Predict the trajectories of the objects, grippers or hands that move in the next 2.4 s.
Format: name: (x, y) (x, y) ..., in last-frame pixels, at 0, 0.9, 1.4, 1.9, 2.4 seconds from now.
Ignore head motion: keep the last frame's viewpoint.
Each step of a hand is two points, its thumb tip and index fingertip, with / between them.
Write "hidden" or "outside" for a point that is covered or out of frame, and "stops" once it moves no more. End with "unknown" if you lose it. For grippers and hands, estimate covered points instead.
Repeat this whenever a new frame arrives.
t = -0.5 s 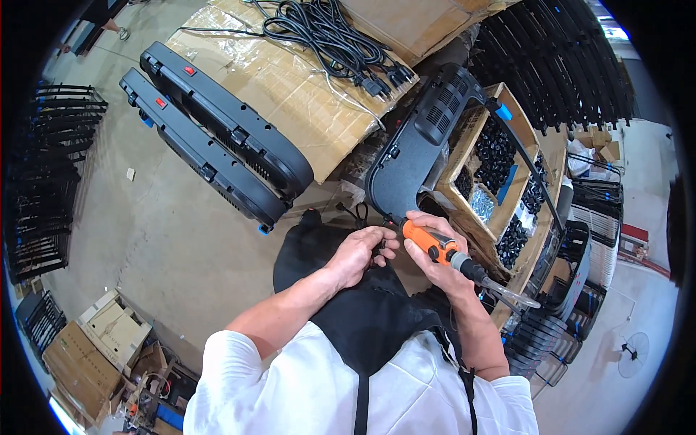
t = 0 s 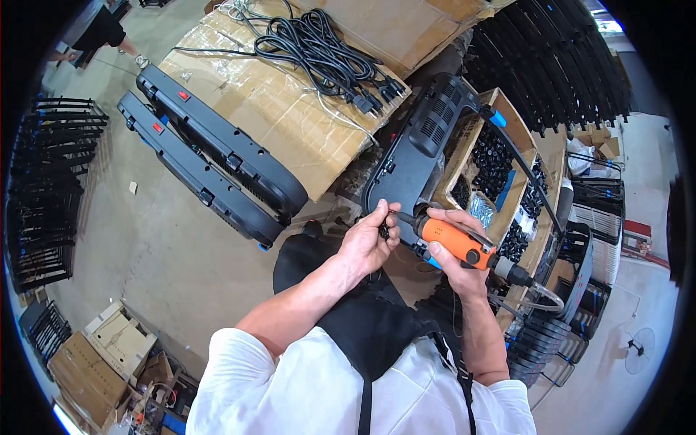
orange pneumatic screwdriver: (457, 243) (452, 220) (424, 202) (422, 195) (519, 195)
handful of small black screws: (384, 231) (389, 217) (405, 208) (422, 198) (438, 189)
left hand: (381, 201)/(396, 208) (382, 189)/(400, 193) (393, 212)/(404, 219) (386, 213)/(396, 221) (439, 160)/(449, 169)
right hand: (431, 247)/(447, 215) (426, 224)/(437, 193) (400, 205)/(405, 179) (400, 202)/(406, 174) (499, 197)/(511, 169)

